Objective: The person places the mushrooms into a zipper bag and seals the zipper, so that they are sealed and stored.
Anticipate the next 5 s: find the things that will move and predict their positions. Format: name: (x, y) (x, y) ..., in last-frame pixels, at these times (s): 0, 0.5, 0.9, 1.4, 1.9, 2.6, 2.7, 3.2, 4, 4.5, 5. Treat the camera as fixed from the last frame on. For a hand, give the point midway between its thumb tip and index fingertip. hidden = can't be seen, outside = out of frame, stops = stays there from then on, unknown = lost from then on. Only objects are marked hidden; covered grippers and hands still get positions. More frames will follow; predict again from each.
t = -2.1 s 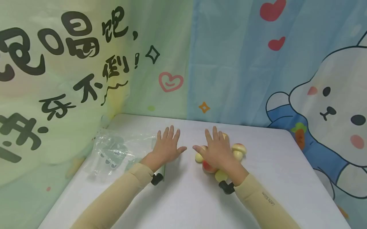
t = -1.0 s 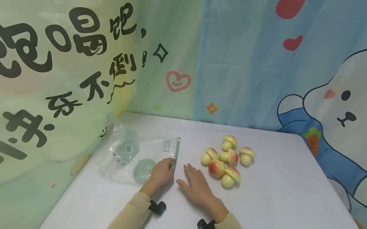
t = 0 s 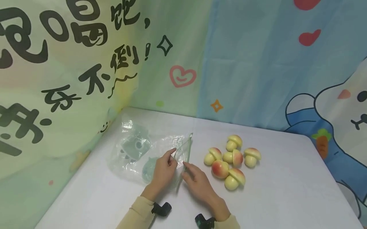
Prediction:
yellow toy mushroom with reddish cap: (234, 179) (234, 179) (234, 179) (234, 179) (234, 179) (234, 179) (234, 179) (234, 178) (241, 176) (237, 162) (221, 159)
left hand: (180, 154) (172, 150) (169, 146) (171, 150) (176, 149) stops
right hand: (187, 165) (187, 171) (190, 175) (189, 173) (193, 168) (225, 156) (233, 156) (240, 167) (244, 170) (242, 158) (226, 155)

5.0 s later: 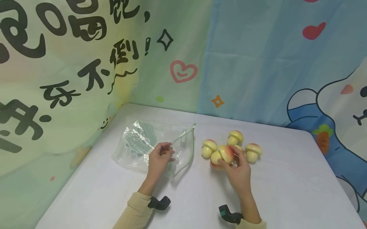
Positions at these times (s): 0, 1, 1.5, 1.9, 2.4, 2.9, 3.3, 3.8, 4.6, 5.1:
yellow toy mushroom with reddish cap: (223, 155) (188, 160) (187, 162) (179, 159) (171, 155) stops
yellow toy mushroom with reddish cap: (216, 165) (216, 165) (216, 165) (216, 165) (216, 165) (216, 165) (218, 161) (217, 161) (209, 158) (193, 161)
left hand: (177, 147) (182, 149) (181, 148) (178, 147) (173, 145) (169, 144) (170, 144) (171, 144) (175, 146) (180, 147)
right hand: (227, 152) (194, 157) (191, 159) (191, 159) (206, 154) (230, 152) (223, 156) (221, 158) (213, 156) (198, 159)

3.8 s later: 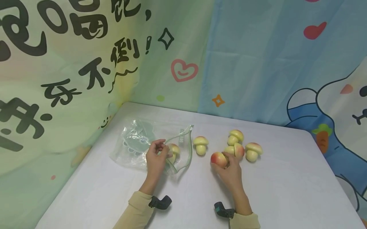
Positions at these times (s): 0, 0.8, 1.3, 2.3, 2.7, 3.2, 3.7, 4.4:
yellow toy mushroom with reddish cap: (218, 160) (210, 157) (194, 159) (185, 161) (183, 162) (169, 160) stops
left hand: (172, 143) (176, 145) (180, 146) (183, 147) (183, 148) (176, 146) stops
right hand: (222, 157) (213, 155) (199, 158) (188, 161) (187, 161) (206, 151) (210, 143) (204, 141)

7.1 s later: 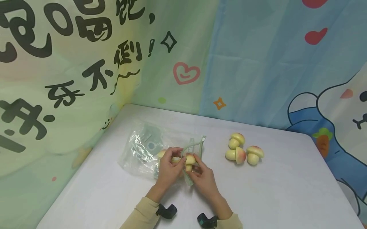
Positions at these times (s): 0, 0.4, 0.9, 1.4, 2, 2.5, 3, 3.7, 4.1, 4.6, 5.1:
yellow toy mushroom with reddish cap: (236, 155) (236, 155) (236, 155) (236, 155) (235, 156) (235, 157) (234, 158) (231, 159) (224, 158) (214, 157) (202, 160)
right hand: (195, 162) (196, 161) (216, 155) (241, 152) (235, 151) (239, 154) (238, 154) (233, 155) (227, 153) (218, 154) (207, 158)

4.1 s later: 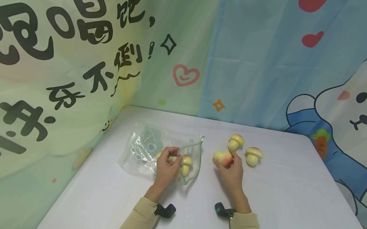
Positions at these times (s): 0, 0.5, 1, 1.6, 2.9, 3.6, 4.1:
yellow toy mushroom with reddish cap: (224, 158) (214, 158) (202, 161) (198, 162) (186, 165) (182, 162) (182, 162)
right hand: (226, 154) (217, 155) (207, 159) (203, 160) (192, 166) (236, 153) (256, 152)

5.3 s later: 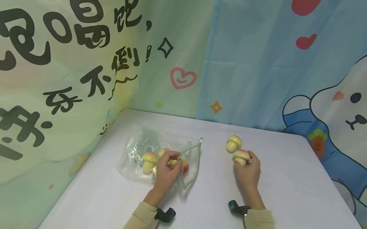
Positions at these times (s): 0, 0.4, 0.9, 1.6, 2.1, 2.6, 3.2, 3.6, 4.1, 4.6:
yellow toy mushroom with reddish cap: (241, 158) (229, 158) (216, 160) (198, 163) (191, 166) (188, 168) (185, 169) stops
right hand: (245, 155) (233, 155) (221, 157) (202, 160) (196, 164) (192, 166) (189, 168) (190, 166) (198, 164) (223, 155)

